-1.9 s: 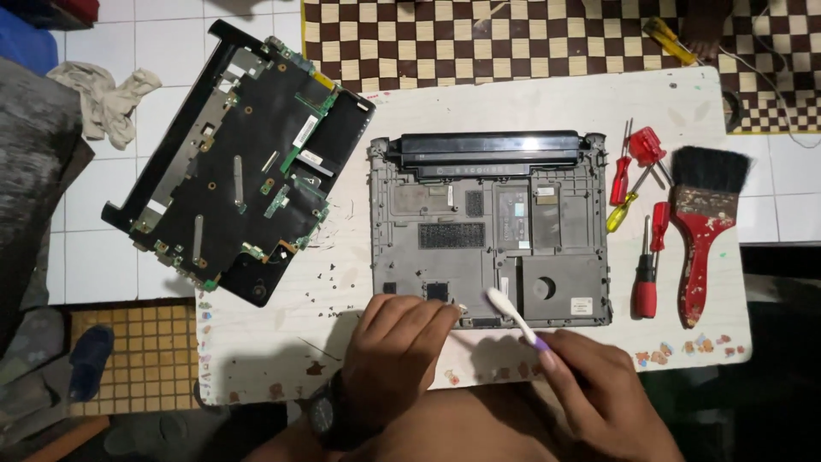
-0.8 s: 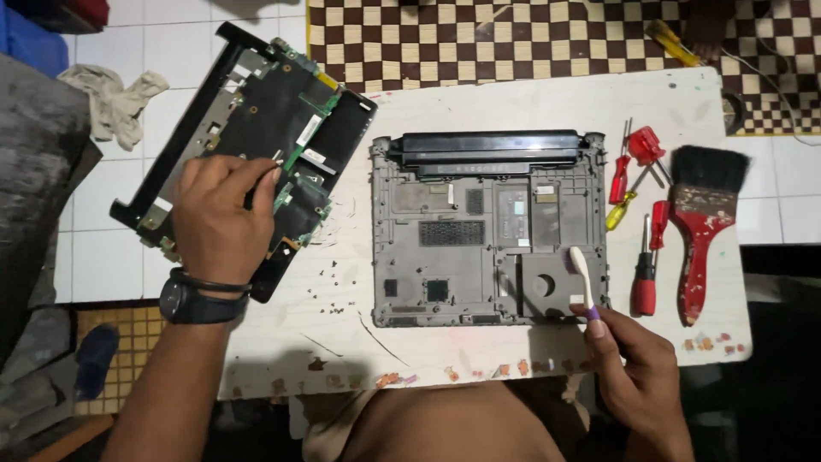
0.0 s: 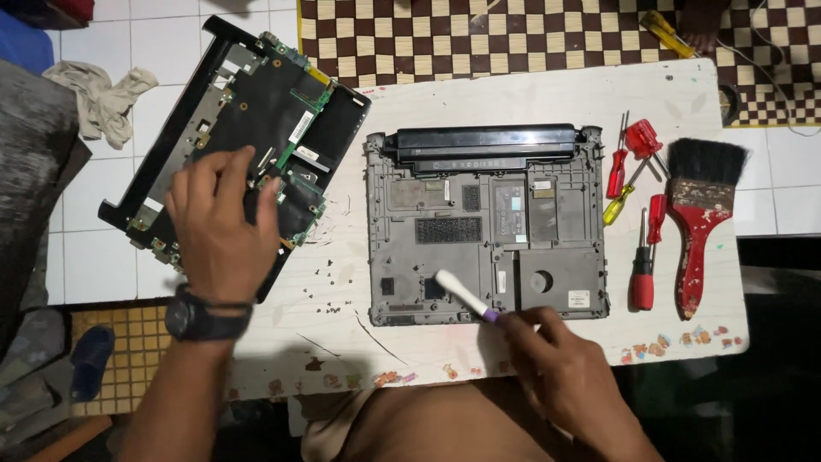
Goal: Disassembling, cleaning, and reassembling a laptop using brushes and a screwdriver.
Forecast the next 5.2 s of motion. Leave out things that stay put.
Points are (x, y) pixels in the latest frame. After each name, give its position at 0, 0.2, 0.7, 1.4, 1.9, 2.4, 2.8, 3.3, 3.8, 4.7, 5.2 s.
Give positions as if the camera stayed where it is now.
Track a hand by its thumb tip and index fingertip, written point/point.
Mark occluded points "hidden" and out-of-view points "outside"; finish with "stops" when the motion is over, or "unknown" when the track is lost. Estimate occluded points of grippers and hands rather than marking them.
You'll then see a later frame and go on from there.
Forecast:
white and purple toothbrush: (490, 314) (489, 335) (521, 333) (514, 325) (482, 311) (462, 325) (456, 279) (447, 255) (438, 228) (422, 194) (417, 170)
left hand: (272, 187)/(255, 153) (318, 231)/(305, 195) (406, 337)/(408, 320) (421, 341)/(411, 319) (430, 347)/(410, 319) (433, 348)/(410, 318) (419, 344)/(404, 334) (412, 343)/(402, 337) stops
right hand: (522, 363)/(502, 323) (527, 372)/(502, 336) (560, 375)/(536, 340) (552, 364)/(527, 333) (521, 355)/(496, 323) (502, 351)/(471, 329) (491, 300)/(466, 277) (482, 278)/(458, 247) (475, 245)/(453, 225) (458, 214)/(429, 183) (452, 191)/(420, 155)

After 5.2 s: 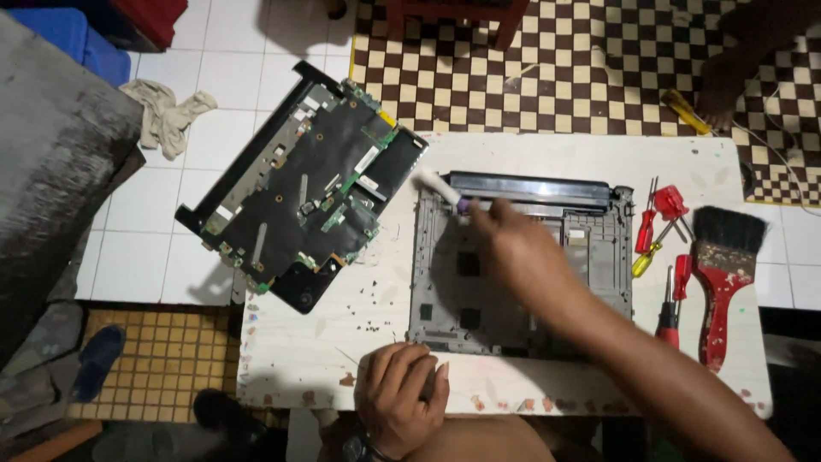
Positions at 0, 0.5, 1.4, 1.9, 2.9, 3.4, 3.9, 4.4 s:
white and purple toothbrush: (463, 205) (474, 213) (524, 205) (581, 238) (610, 252) (593, 264) (595, 279) (592, 259)
left hand: (443, 366)/(436, 363) (443, 366)/(436, 362) (447, 369)/(434, 363) (444, 371)/(433, 361) (434, 368)/(429, 362) (435, 370)/(430, 364) (431, 366)/(426, 360) (422, 365)/(420, 363)
right hand: (493, 227)/(467, 192) (508, 241)/(485, 204) (550, 242)/(535, 197) (593, 293)/(592, 241) (612, 296)/(613, 250) (601, 309)/(599, 265) (606, 333)/(607, 281) (604, 307)/(600, 261)

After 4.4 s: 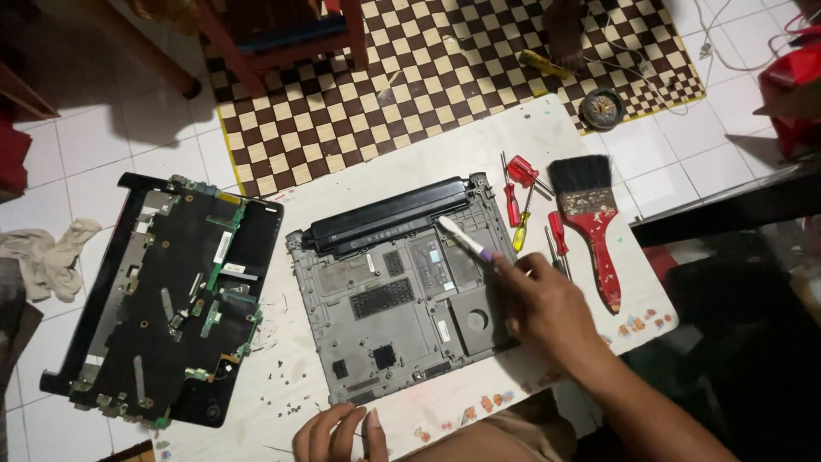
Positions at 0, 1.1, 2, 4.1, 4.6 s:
white and purple toothbrush: (486, 254) (517, 243) (540, 299) (596, 354) (577, 340)
left hand: (370, 415)/(365, 416) (371, 416)/(364, 416) (371, 416)/(364, 415) (353, 434)/(343, 428) (363, 426)/(353, 423)
right hand: (513, 293)/(492, 254) (545, 292)/(530, 236) (579, 328)/(556, 289) (643, 393)/(615, 360) (610, 377)/(590, 352)

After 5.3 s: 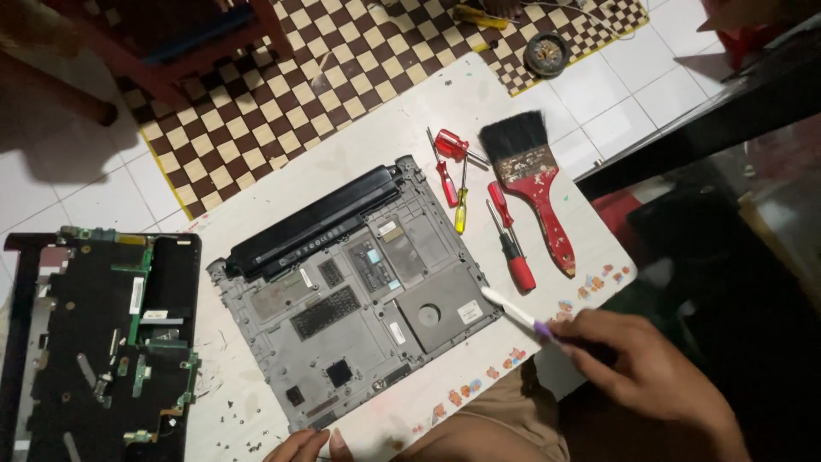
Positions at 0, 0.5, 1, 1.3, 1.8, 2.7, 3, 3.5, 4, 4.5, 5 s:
white and purple toothbrush: (540, 329) (548, 331) (533, 310) (542, 306) (515, 320) (562, 296) (562, 297) (492, 323) (453, 360) (446, 361) (439, 340)
left hand: (337, 438)/(324, 439) (345, 430)/(335, 439) (347, 429)/(335, 435) (348, 427)/(335, 433) (351, 431)/(335, 435) (348, 427)/(336, 426) (347, 423)/(333, 427) (343, 425)/(332, 430) (349, 428)/(336, 430) (346, 433)/(331, 432) (352, 434)/(336, 428)
right hand: (576, 357)/(555, 334) (597, 357)/(563, 336) (581, 328)/(547, 305) (593, 323)/(558, 303) (564, 339)/(524, 319) (622, 326)/(573, 290) (633, 332)/(574, 290) (547, 338)/(503, 317) (503, 385)/(464, 357) (499, 385)/(452, 355) (490, 354)/(447, 331)

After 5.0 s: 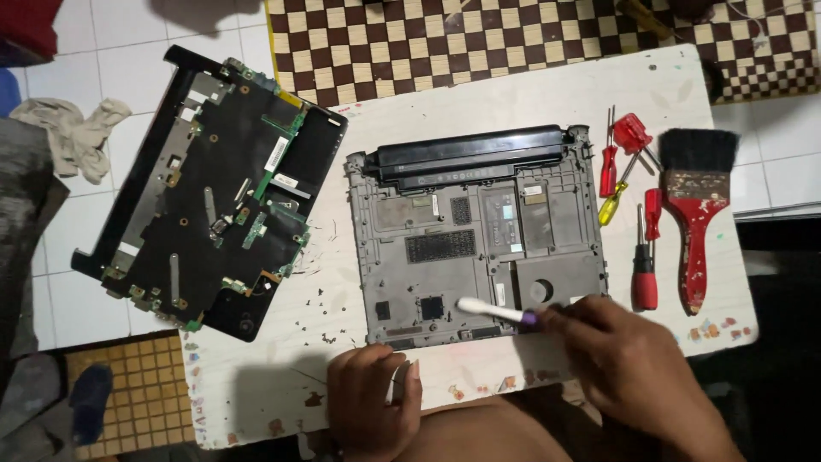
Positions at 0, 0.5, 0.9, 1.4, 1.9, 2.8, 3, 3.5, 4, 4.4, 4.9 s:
white and purple toothbrush: (527, 317) (514, 326) (513, 301) (502, 306) (495, 315) (469, 308) (451, 320) (433, 268) (440, 211) (707, 167) (673, 212)
left hand: (413, 372)/(404, 361) (413, 371)/(404, 361) (409, 372)/(402, 363) (395, 369)/(394, 354) (389, 369)/(385, 352) (382, 368)/(373, 346) (379, 369)/(359, 348) (385, 374)/(364, 350) (388, 374)/(370, 350) (399, 374)/(381, 352) (396, 372)/(373, 341)
right hand: (579, 350)/(540, 311) (555, 372)/(530, 342) (559, 344)/(527, 300) (544, 344)/(514, 305) (538, 349)/(507, 311) (515, 345)/(480, 308) (498, 346)/(456, 316) (477, 282)/(442, 252) (489, 246)/(444, 205) (714, 227)/(722, 178) (674, 268)/(680, 224)

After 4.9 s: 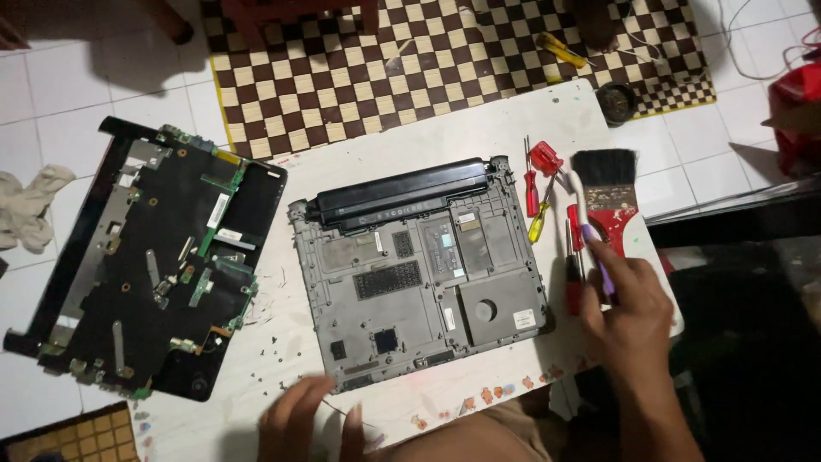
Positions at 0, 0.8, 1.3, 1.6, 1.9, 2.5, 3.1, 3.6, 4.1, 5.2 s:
white and purple toothbrush: (588, 231) (598, 232) (575, 246) (570, 248) (562, 245) stops
gray laptop bottom case with black battery: (417, 271) (417, 271) (417, 270) (416, 274) (411, 276) (403, 294) (433, 234) (428, 202) (419, 237) (412, 239)
left hand: (354, 413)/(329, 384) (375, 232)/(349, 183) (378, 233)/(351, 189) (375, 235)/(344, 192) (372, 240)/(350, 192) (377, 235)/(344, 226) (325, 238)/(299, 257) (373, 312)/(374, 300) (474, 385)/(477, 355) (473, 355)/(480, 336)
right hand: (597, 281)/(594, 241) (601, 272)/(604, 241) (579, 299)/(574, 258) (568, 299)/(566, 260) (557, 293)/(569, 257) (559, 285)/(559, 258) (564, 279)/(537, 249) (540, 166)/(524, 138) (397, 145)/(397, 141) (372, 166)/(396, 164)

